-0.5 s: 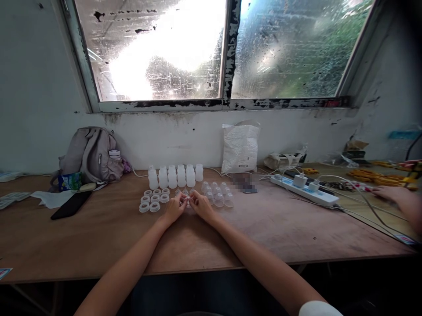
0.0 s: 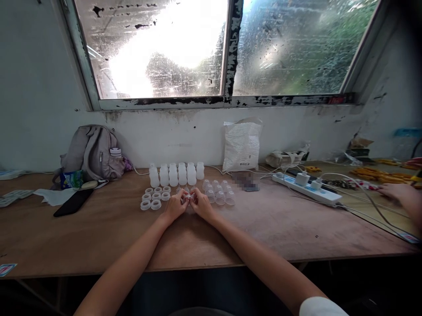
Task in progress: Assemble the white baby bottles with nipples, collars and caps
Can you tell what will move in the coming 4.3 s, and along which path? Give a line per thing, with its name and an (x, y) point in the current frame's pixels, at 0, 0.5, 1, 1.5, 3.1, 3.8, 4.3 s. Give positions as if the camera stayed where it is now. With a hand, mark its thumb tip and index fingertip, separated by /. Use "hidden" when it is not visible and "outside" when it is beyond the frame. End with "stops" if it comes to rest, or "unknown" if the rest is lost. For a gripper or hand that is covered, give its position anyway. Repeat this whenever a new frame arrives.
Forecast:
white baby bottle: (164, 176) (164, 176) (164, 176) (164, 176) (165, 176) (190, 204) (192, 208)
white screw collar: (187, 199) (185, 200) (185, 198) (189, 200) (192, 203) (201, 188) (193, 194)
clear silicone nipple: (187, 197) (185, 198) (185, 195) (187, 198) (189, 200) (198, 185) (194, 188)
left hand: (187, 199)/(188, 196) (185, 199)/(186, 196) (185, 197)/(184, 192) (187, 199)/(189, 195) (166, 172)/(165, 172) (192, 192)/(189, 192) (200, 211)/(199, 204)
right hand: (192, 199)/(190, 195) (192, 206)/(186, 198) (191, 198)/(189, 191) (192, 191)/(193, 198) (194, 193)/(195, 198) (209, 183)/(205, 185) (194, 189)/(194, 183)

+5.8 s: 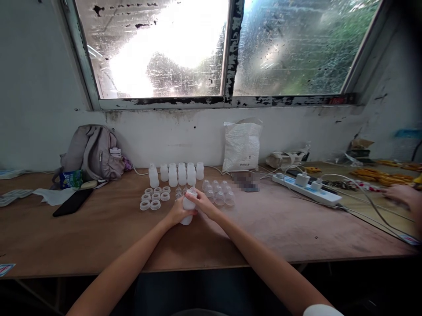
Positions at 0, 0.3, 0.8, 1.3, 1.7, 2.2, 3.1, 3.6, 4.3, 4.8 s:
white baby bottle: hidden (182, 204) (186, 209) (188, 213) (189, 219) (191, 222) (193, 213) (188, 202) (184, 203) (184, 201)
white screw collar: (190, 197) (181, 189) (187, 192) (190, 195) (194, 200) (195, 203) (195, 201) (190, 194) (180, 190) (180, 189)
clear silicone nipple: (192, 190) (180, 185) (187, 186) (191, 189) (195, 193) (197, 196) (196, 196) (191, 191) (179, 185) (179, 185)
clear dome cap: hidden hidden hidden hidden hidden hidden hidden hidden (209, 196) (196, 200)
right hand: (187, 195)/(187, 195) (192, 193)/(187, 187) (192, 194)/(187, 192) (191, 194)/(188, 193) (190, 195)/(184, 191) (189, 198)/(184, 194) (189, 196)/(192, 195) (198, 186)/(194, 187) (205, 197)/(206, 193) (195, 207)/(193, 197)

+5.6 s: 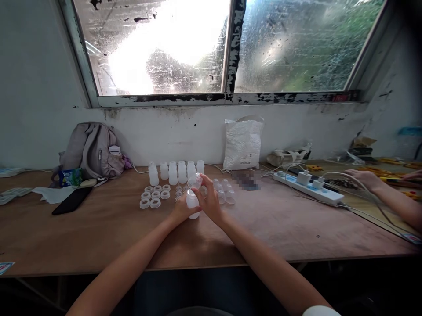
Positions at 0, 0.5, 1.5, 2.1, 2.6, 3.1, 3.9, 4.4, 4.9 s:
white screw collar: (192, 194) (193, 194) (193, 194) (193, 194) (194, 194) (195, 193) (197, 198) stops
clear dome cap: (194, 181) (193, 186) (192, 189) (193, 189) (194, 189) (195, 188) (203, 197) (203, 203) (202, 202)
left hand: (200, 207)/(196, 194) (199, 207)/(196, 193) (198, 207)/(195, 195) (199, 207)/(196, 194) (199, 214)/(200, 202) (199, 213)/(200, 199) (187, 206)/(193, 193) (186, 206)/(191, 196) (183, 203)/(189, 193)
right hand: (195, 189)/(199, 175) (191, 193)/(193, 180) (191, 196)/(193, 183) (190, 198)/(193, 184) (193, 197)/(196, 184) (194, 197)/(198, 183) (201, 184)/(197, 190) (198, 185)/(197, 196) (198, 185)/(196, 194)

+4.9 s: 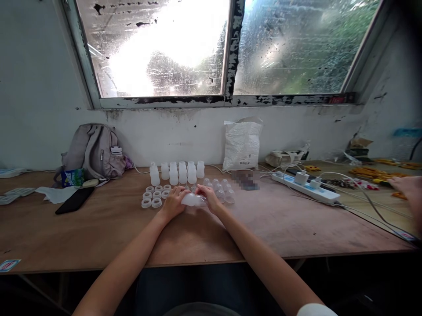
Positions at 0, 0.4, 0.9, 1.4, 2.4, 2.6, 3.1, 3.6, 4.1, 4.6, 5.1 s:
white baby bottle: (189, 200) (187, 192) (166, 172) (164, 176) stops
white screw collar: (198, 200) (194, 186) (169, 161) (162, 166) stops
clear dome cap: (202, 201) (198, 183) (171, 156) (162, 162) stops
white screw collar: (157, 203) (157, 203) (157, 203) (157, 203) (157, 203) (157, 203) (167, 203) (177, 190) (179, 193) (182, 191) (184, 191)
clear silicone nipple: hidden hidden (187, 198) (187, 198) hidden hidden (191, 195) (186, 190) stops
left hand: (184, 202)/(190, 192) (189, 198)/(186, 187) (153, 179)/(155, 176) (147, 185)/(149, 184) (156, 197)/(156, 196) (162, 198)/(157, 198) (172, 202)/(170, 200) (178, 194)/(181, 186) (181, 197)/(184, 189) (184, 195)/(182, 182) (184, 190)/(185, 191)
right hand: (198, 185)/(197, 193) (200, 183)/(200, 174) (165, 159)/(167, 151) (158, 166)/(161, 160) (174, 186)/(178, 184) (182, 197)/(186, 190) (188, 197)/(188, 193) (187, 194)/(185, 187) (185, 196)/(185, 188) (188, 189)/(185, 190) (189, 187)/(186, 188)

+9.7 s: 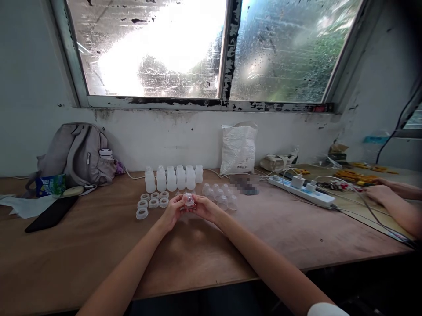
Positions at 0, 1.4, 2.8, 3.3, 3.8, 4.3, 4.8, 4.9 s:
white screw collar: (189, 200) (188, 200) (187, 201) (187, 206) (186, 208) (171, 194) (158, 189) (159, 189)
clear silicone nipple: (189, 199) (189, 198) (188, 201) (188, 207) (187, 209) (174, 194) (161, 187) (161, 188)
left hand: (187, 197)/(190, 197) (187, 197)/(188, 198) (187, 198)/(188, 201) (186, 202)/(188, 202) (189, 209)/(191, 207) (171, 191)/(170, 190) (158, 185)/(157, 188) (158, 185)/(157, 187)
right hand: (193, 196)/(188, 198) (191, 194)/(189, 197) (190, 197)/(187, 200) (188, 202)/(189, 205) (188, 205)/(188, 207) (187, 187)/(184, 185) (174, 179)/(172, 174) (174, 179)/(172, 176)

